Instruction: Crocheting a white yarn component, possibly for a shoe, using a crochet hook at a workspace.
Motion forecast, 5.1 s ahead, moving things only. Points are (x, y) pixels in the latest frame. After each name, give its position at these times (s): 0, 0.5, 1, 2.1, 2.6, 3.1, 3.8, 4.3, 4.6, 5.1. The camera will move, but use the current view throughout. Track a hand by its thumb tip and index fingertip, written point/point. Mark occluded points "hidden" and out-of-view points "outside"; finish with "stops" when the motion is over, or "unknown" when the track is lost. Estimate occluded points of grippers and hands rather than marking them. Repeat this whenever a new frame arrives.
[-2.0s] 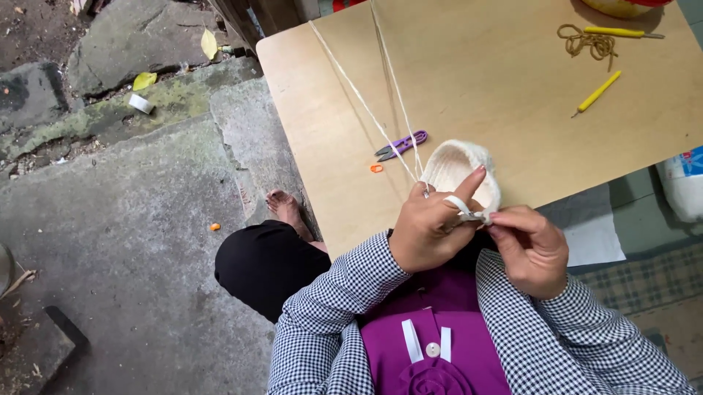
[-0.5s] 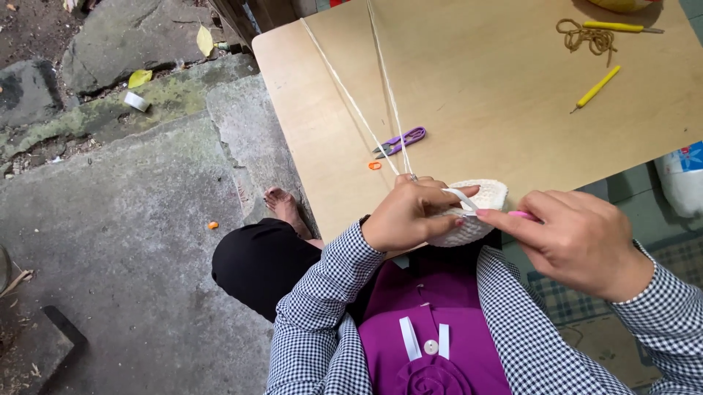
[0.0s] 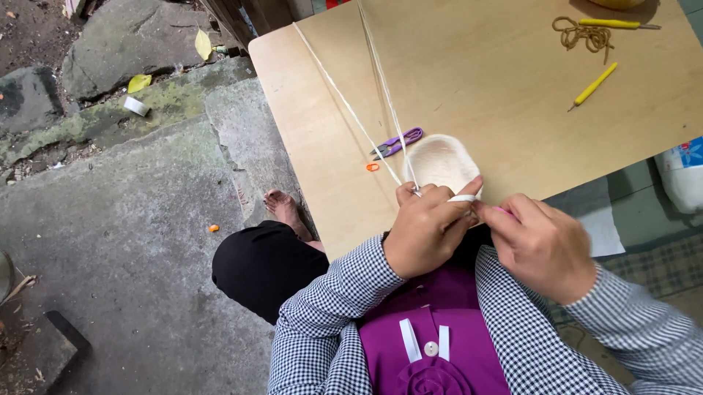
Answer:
white crocheted piece: (442, 167) (454, 177) (447, 163) (455, 175) (469, 204) (453, 167) (463, 215) (462, 218) (470, 191) (449, 169)
pink-handled crochet hook: (492, 208) (484, 200) (484, 217) (487, 208) (500, 210) (483, 211) (510, 208) (514, 223) (488, 217) (502, 213)
left hand: (468, 215)/(481, 184) (463, 213)/(458, 205) (454, 225)/(489, 194) (486, 226)/(482, 167) (463, 225)/(468, 215) (467, 201)/(472, 163) (449, 230)/(475, 210) (448, 235)/(450, 232) (463, 240)/(471, 222) (462, 215)/(477, 197)
right hand: (500, 216)/(479, 208) (496, 208)/(480, 197) (513, 228)/(478, 213) (490, 208)/(483, 189) (501, 213)/(508, 199) (487, 209)/(495, 203) (526, 213)/(511, 209) (518, 227)/(511, 216) (484, 227)/(466, 209) (526, 212)/(477, 205)

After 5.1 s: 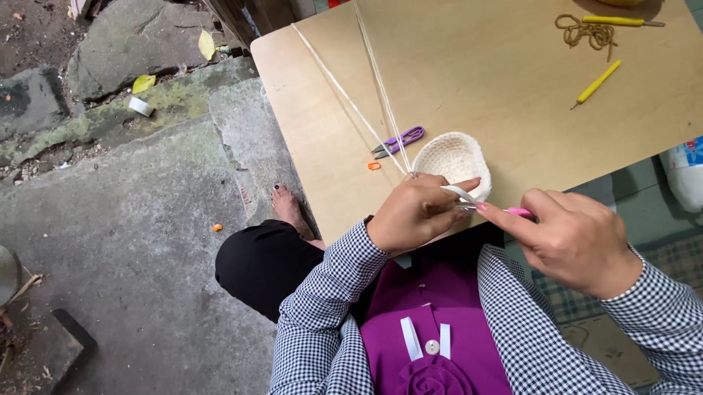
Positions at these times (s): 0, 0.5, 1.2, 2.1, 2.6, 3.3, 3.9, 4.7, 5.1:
white crocheted piece: (450, 167) (442, 157) (439, 155) (461, 201) (458, 212) (456, 208) (460, 203) (434, 165) (454, 176)
pink-handled crochet hook: (503, 211) (489, 200) (509, 209) (501, 206) (511, 211) (492, 211) (505, 214) (486, 194) (487, 192)
left hand: (463, 213)/(478, 195) (473, 205)/(480, 176) (462, 206)/(460, 201) (459, 223)/(485, 161) (448, 230)/(456, 218) (457, 232)/(481, 212) (458, 222)/(472, 204) (467, 198)/(471, 163) (468, 202)/(466, 181)
right hand: (527, 210)/(478, 203) (483, 203)/(475, 200) (518, 215)/(501, 211) (499, 210)/(503, 200) (518, 216)/(508, 210) (490, 217)/(476, 202) (522, 214)/(483, 204) (484, 194)/(482, 191) (490, 199)/(483, 190)

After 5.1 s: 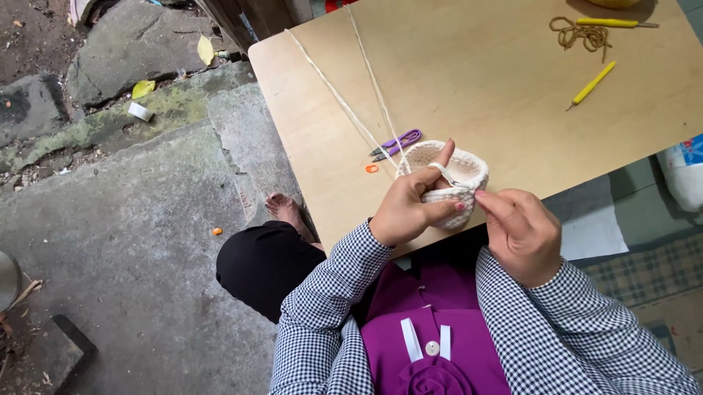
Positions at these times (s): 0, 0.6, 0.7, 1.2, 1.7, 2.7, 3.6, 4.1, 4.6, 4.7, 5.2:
white crocheted piece: (448, 180) (449, 173) (447, 163) (454, 210) (451, 217) (447, 216) (456, 225) (455, 230) stops
pink-handled crochet hook: (481, 195) (491, 211) (491, 210) (495, 215) (511, 219) (510, 220) (497, 222) (500, 227) (503, 222) (503, 222) (509, 222)
left hand: (463, 206)/(461, 184) (457, 221)/(488, 186) (469, 209)/(489, 178) (477, 231)/(482, 187) (454, 238)/(466, 226) (468, 236)/(464, 224) (461, 234)/(484, 208) (460, 238)/(470, 227) (462, 240)/(463, 229) stops
right hand: (485, 202)/(477, 194) (491, 222)/(475, 205) (492, 212)/(481, 198) (496, 221)/(497, 210) (516, 225)/(508, 215) (517, 228)/(507, 221) (497, 227)/(482, 215) (500, 231)/(487, 224) (510, 227)/(500, 216) (512, 226)/(500, 217) (519, 224)/(499, 217)

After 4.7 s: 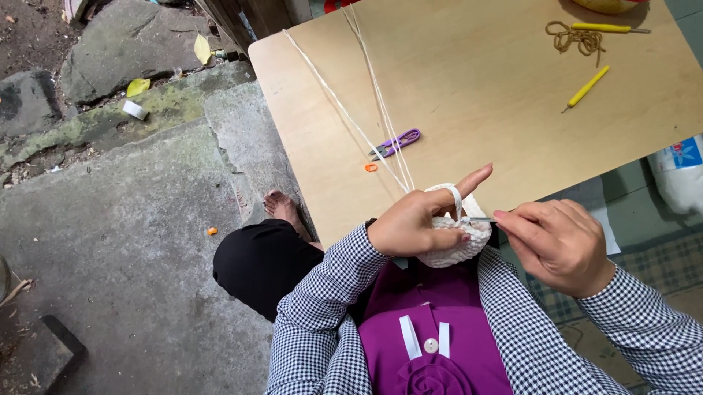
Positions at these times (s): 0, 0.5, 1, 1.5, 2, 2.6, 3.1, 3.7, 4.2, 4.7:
white crocheted piece: (457, 230) (457, 232) (451, 234) (450, 232) (454, 228) (444, 206) (434, 176) (431, 172) (434, 182) (442, 193)
pink-handled crochet hook: (501, 219) (507, 220) (506, 225) (508, 235) (491, 220) (496, 213) (491, 206) (478, 195) (471, 200) (480, 201)
left hand: (460, 237)/(457, 226) (462, 239)/(459, 231) (458, 246)/(477, 229) (452, 250)/(467, 240) (461, 238)/(481, 213) (446, 216)/(452, 203) (450, 198)/(453, 162) (454, 191)/(445, 153) (447, 205)/(441, 197) (448, 206)/(439, 165)
right hand: (510, 223)/(499, 214) (516, 222)/(497, 214) (515, 230)/(498, 219) (514, 242)/(499, 228) (489, 228)/(468, 211) (504, 214)/(468, 204) (498, 211)/(466, 195) (488, 203)/(463, 186) (466, 203)/(470, 194) (481, 204)/(473, 199)

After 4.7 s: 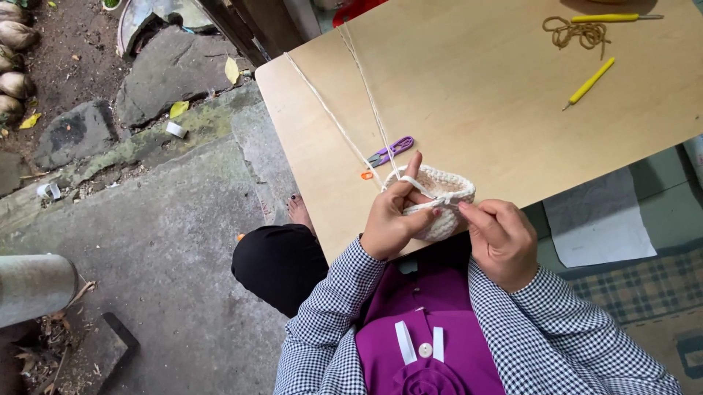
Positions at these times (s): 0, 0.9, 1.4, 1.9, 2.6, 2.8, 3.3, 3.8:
white crocheted piece: (433, 200) (432, 197) (430, 212) (421, 211) (434, 215) (436, 212) (434, 188) (431, 173)
pink-handled crochet hook: (468, 206) (475, 210) (481, 212) (479, 220) (471, 216) (469, 212) (475, 216) (473, 196)
left hand: (439, 212)/(430, 172) (443, 218)/(449, 204) (431, 229)/(447, 215) (420, 233)/(464, 216) (448, 227)/(453, 216) (449, 226)/(447, 217) (443, 231)/(432, 226) (443, 209)/(449, 195)
right hand: (470, 210)/(459, 205) (475, 212)/(470, 201) (477, 214)/(471, 213) (480, 225)/(475, 221) (459, 220)/(446, 200) (461, 213)/(453, 203) (469, 214)/(464, 216) (472, 200)/(464, 172)

